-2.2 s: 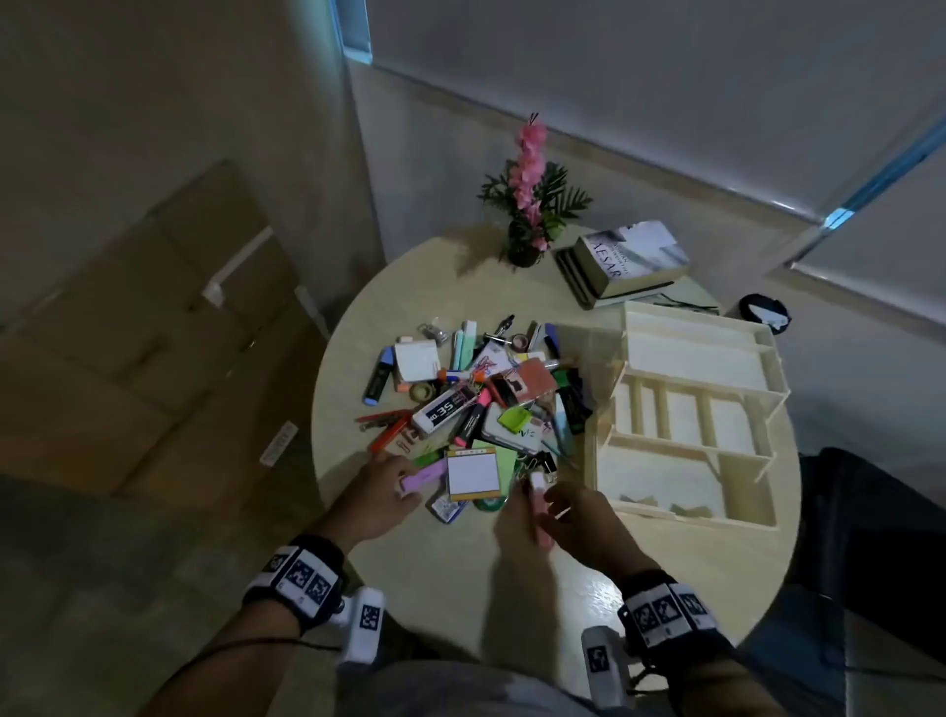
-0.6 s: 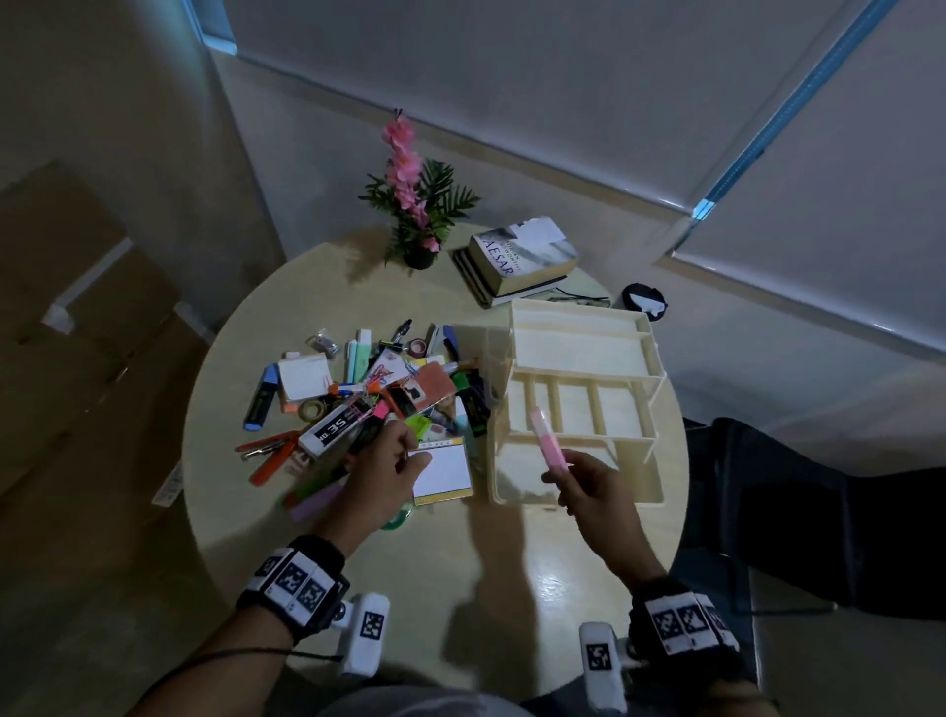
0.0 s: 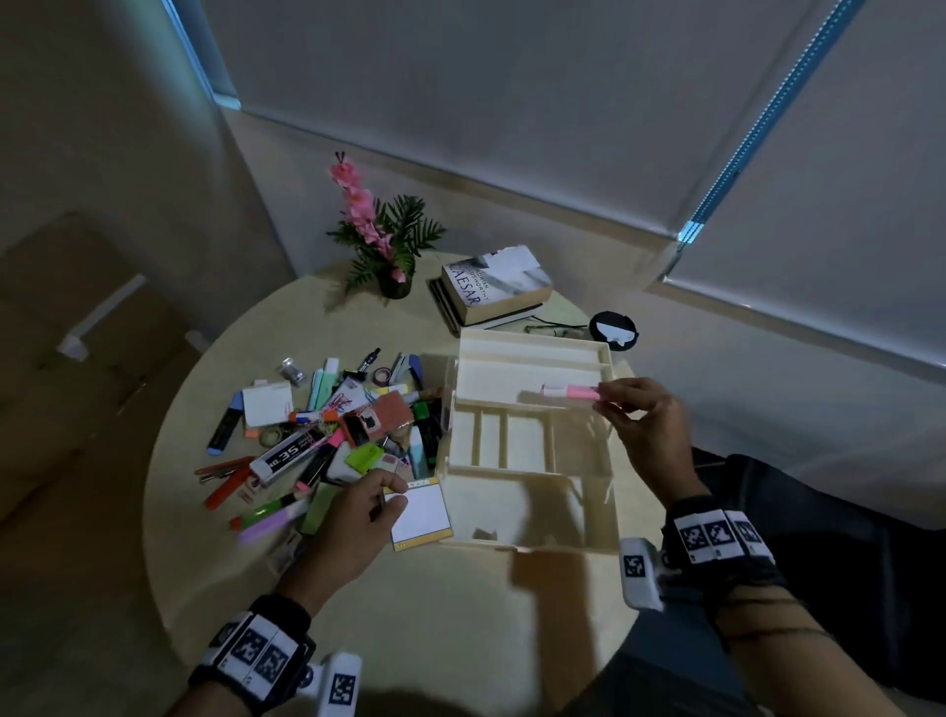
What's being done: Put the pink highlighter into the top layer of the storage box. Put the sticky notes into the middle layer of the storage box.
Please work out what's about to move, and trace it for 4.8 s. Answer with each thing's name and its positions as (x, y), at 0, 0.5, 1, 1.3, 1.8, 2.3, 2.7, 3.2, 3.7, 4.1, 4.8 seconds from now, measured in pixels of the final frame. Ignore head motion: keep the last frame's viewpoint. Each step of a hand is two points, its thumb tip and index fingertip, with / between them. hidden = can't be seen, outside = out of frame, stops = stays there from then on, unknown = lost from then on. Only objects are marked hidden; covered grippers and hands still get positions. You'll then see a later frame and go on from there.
pink highlighter: (576, 393) (556, 375) (557, 371) stops
yellow-bordered white sticky note pad: (418, 513) (458, 516) (447, 512) (479, 504) (482, 497) (467, 488) stops
white Artline box: (352, 464) (352, 464) (352, 464) (352, 464) (352, 464) (352, 464) (352, 464) (348, 465) (342, 464) (344, 481) (459, 504)
black and white SE box: (285, 454) (285, 454) (285, 454) (285, 454) (285, 454) (285, 454) (285, 454) (285, 454) (285, 454) (293, 448) (309, 453)
left hand: (402, 497)/(405, 495) (438, 514)/(449, 503) (422, 510)/(436, 503) (460, 499)/(461, 494) (442, 529)/(439, 500) (414, 545)/(416, 518) (322, 545)/(328, 533) (275, 529)/(284, 526) (263, 503)/(270, 496) (281, 480)/(275, 451) (299, 451)/(292, 441)
right hand: (598, 408)/(598, 390) (569, 386)/(574, 375) (585, 379)/(584, 373) (533, 477)/(550, 497) (495, 499)/(508, 523) (474, 502)/(491, 522) (461, 513)/(484, 526) (369, 470)/(389, 488) (365, 479)/(366, 488) (374, 480)/(375, 486) (474, 514)/(493, 496)

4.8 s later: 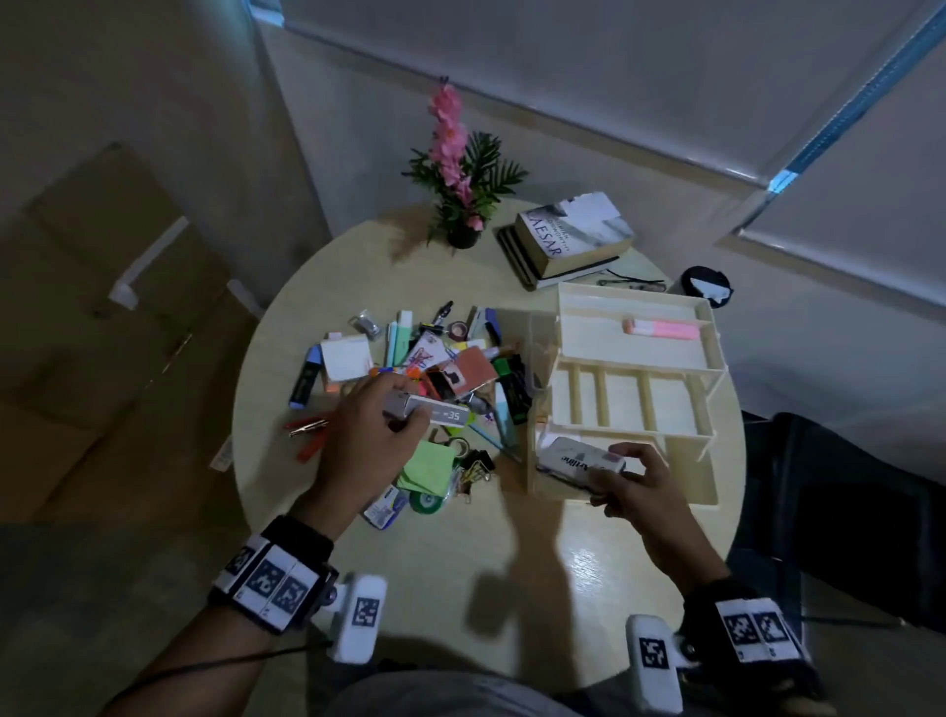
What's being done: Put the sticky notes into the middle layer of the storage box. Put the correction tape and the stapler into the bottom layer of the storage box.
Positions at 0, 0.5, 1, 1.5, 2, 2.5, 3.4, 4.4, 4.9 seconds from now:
white Artline box: (581, 463) (647, 462) (645, 451) (647, 447) (655, 453) (656, 454) (659, 462) stops
black and white SE box: (430, 411) (550, 465) (626, 465) (622, 459) (635, 458) (632, 459) hidden (622, 455) (622, 455)
salmon and black sticky note pack: (461, 375) (461, 375) (461, 375) (461, 375) (461, 375) (461, 375) (461, 375) (464, 372) (482, 391)
left hand: (421, 408)/(414, 398) (528, 457)/(527, 453) (611, 471)/(603, 470) (615, 467)/(606, 472) (650, 486)/(633, 474) (625, 480)/(630, 464) (511, 486)/(518, 483) (325, 374)/(324, 353) (351, 369)/(341, 338)
right hand: (593, 472)/(608, 455) (661, 460)/(660, 456) (651, 459)/(655, 454) (660, 470)/(646, 467) (661, 482)/(666, 492) (665, 491)/(665, 497) (574, 453)/(563, 449) (452, 383)/(486, 361) (477, 391)/(484, 388)

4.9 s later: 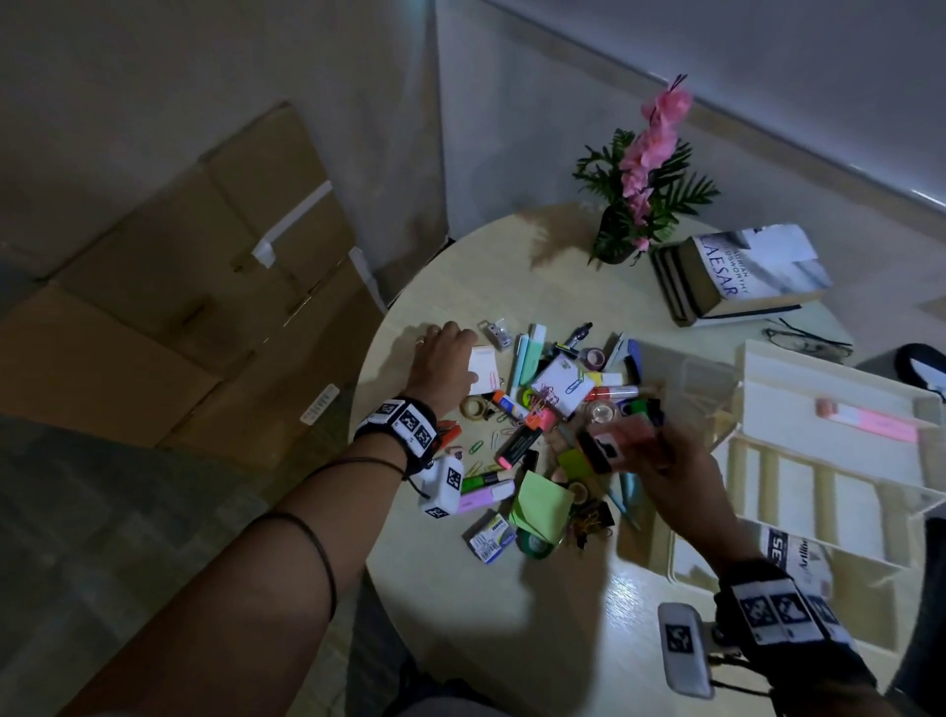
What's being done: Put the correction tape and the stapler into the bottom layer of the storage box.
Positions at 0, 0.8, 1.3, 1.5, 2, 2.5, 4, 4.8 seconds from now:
salmon and black sticky note pack: (622, 442) (631, 465) (607, 492) (618, 507) (669, 591) (657, 573) (681, 538) (691, 552)
white sticky note pad: (479, 370) (509, 377) (604, 460) (623, 474) (671, 549) (661, 533) (676, 509) (692, 520)
left hand: (475, 379)/(471, 344) (511, 376)/(514, 352) (613, 457)/(603, 427) (584, 377)/(562, 380) (578, 394)/(554, 371) (581, 387)/(567, 382) (673, 559)/(678, 536) (589, 517)/(580, 499)
right hand: (623, 446)/(628, 440) (650, 450)/(635, 445) (632, 448)/(617, 440) (647, 467)/(631, 459) (696, 540)/(685, 558) (689, 525)/(671, 519) (703, 513)/(699, 522) (702, 540)/(709, 549)

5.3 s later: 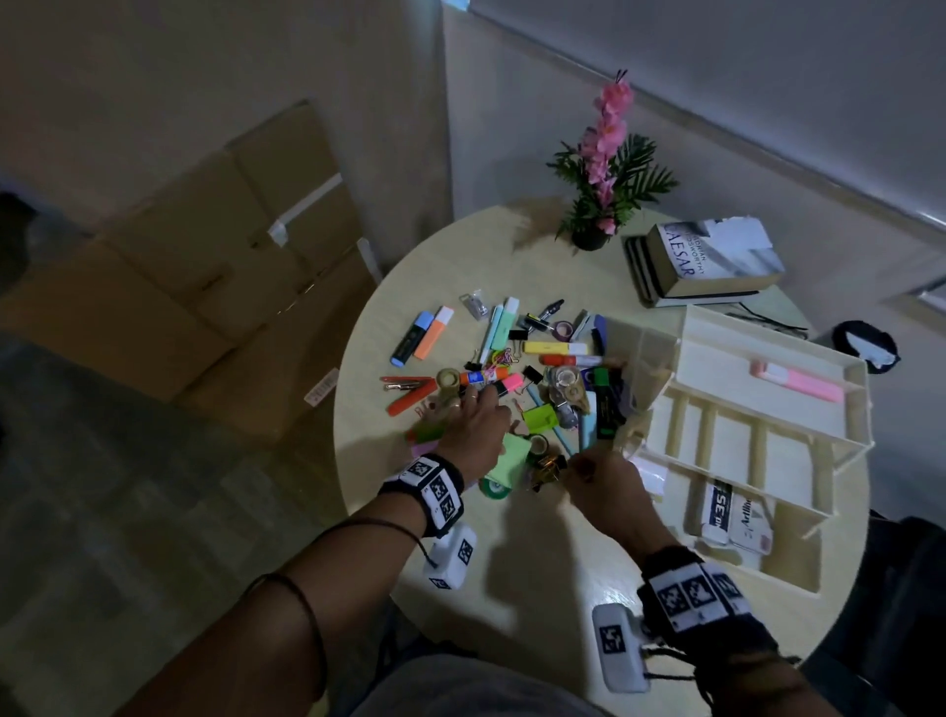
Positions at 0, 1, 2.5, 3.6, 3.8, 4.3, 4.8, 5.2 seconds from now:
light green sticky note pad: (508, 460) (646, 520) (643, 468) stops
small lime sticky note pad: (540, 418) (547, 419) (676, 482) (633, 478) (633, 478) (659, 485) (651, 468) (645, 461)
left hand: (492, 443)/(497, 425) (540, 426)/(528, 413) (649, 480)/(648, 468) (618, 501)/(606, 481) (618, 500)/(608, 484) (621, 499)/(606, 483) (620, 502)/(601, 495) (619, 503)/(603, 494)
right hand: (572, 474)/(572, 482) (660, 543)/(648, 537) (679, 498)/(683, 516) (613, 498)/(630, 512) (612, 503)/(638, 512) (662, 503)/(668, 503) (663, 473)/(657, 480) (649, 475)/(642, 478)

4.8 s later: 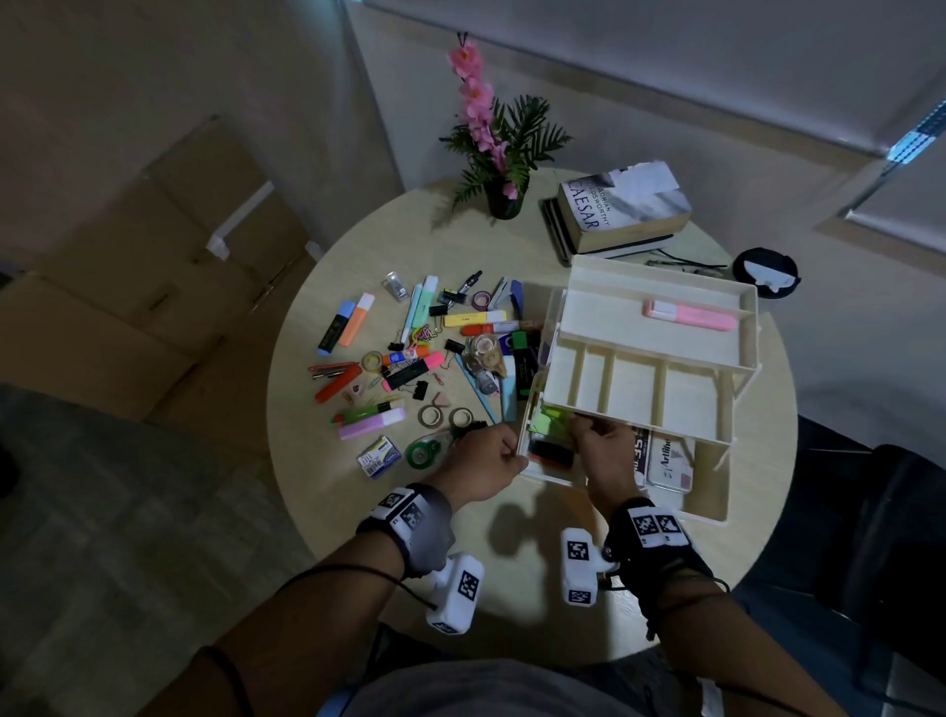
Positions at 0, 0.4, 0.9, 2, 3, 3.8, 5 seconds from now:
red stapler: (336, 380) (336, 380) (336, 380) (338, 377) (473, 392) (590, 467) (618, 435)
blue stapler: (511, 297) (511, 297) (511, 297) (511, 297) (511, 297) (511, 294) (518, 411)
left hand: (526, 456)/(511, 452) (527, 457)/(515, 451) (497, 441)/(494, 434) (332, 399)/(327, 371) (444, 306)/(445, 315) (498, 300)/(483, 291) (499, 423)/(498, 441)
right hand: (573, 424)/(567, 431) (561, 428)/(557, 432) (554, 432)/(565, 452) (428, 414)/(431, 420) (467, 402)/(464, 406) (602, 482)/(588, 467) (605, 437)/(613, 464)

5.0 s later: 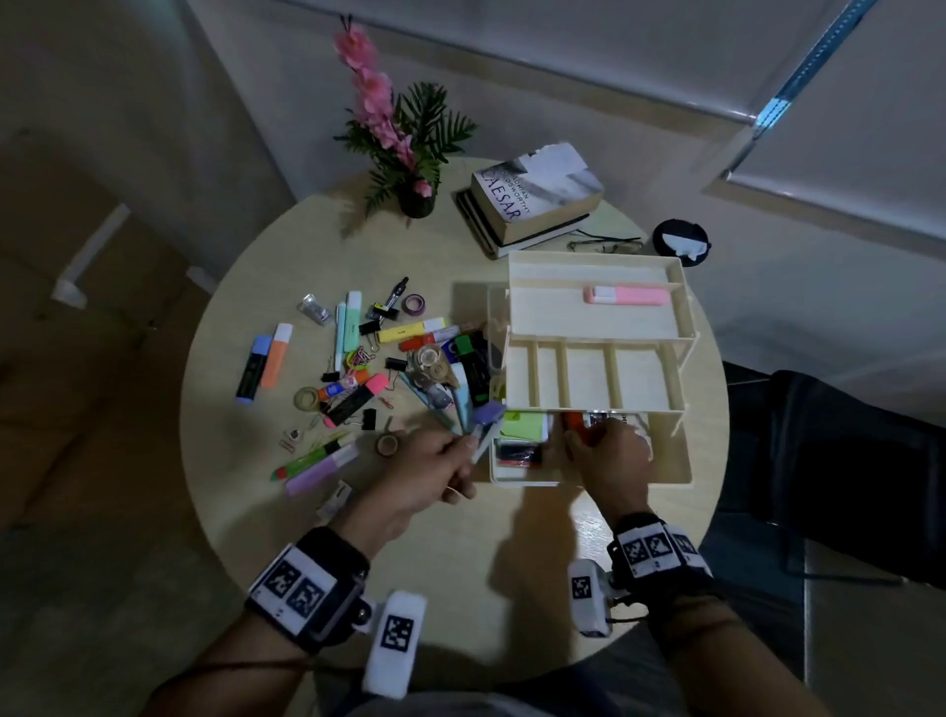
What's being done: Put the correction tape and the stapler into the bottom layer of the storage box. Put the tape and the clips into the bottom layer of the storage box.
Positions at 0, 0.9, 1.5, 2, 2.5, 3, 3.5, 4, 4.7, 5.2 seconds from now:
red stapler: (582, 423) (600, 432) (591, 423) (579, 423) (580, 426) (580, 426) (580, 426) hidden hidden hidden
blue stapler: (485, 424) (571, 430) (568, 426) (560, 423) (566, 427) (566, 427) (566, 427) hidden hidden hidden
small beige tape roll: (418, 439) (418, 439) (418, 439) (418, 439) (418, 439) (427, 439) (428, 439) (516, 392) (522, 364) (527, 358)
small beige tape roll: (387, 445) (387, 445) (387, 445) (387, 445) (387, 445) (390, 444) (386, 448) (409, 455) (467, 430) hidden
left hand: (470, 442)/(472, 461) (560, 443)/(563, 452) (569, 438)/(570, 458) (549, 444)/(557, 451) (434, 474)/(439, 471) (364, 463)/(386, 446) (374, 462)/(375, 464) (405, 462)/(408, 456) (468, 445)/(470, 438) (512, 395)/(524, 400)
right hand: (570, 427)/(583, 452) (582, 440)/(590, 428) (582, 433)/(585, 429) (567, 431)/(574, 423) (545, 448)/(547, 452) (419, 448)/(420, 452) (410, 449)/(422, 452) (506, 414)/(508, 402) (536, 382)/(528, 378) (580, 418)/(578, 417)

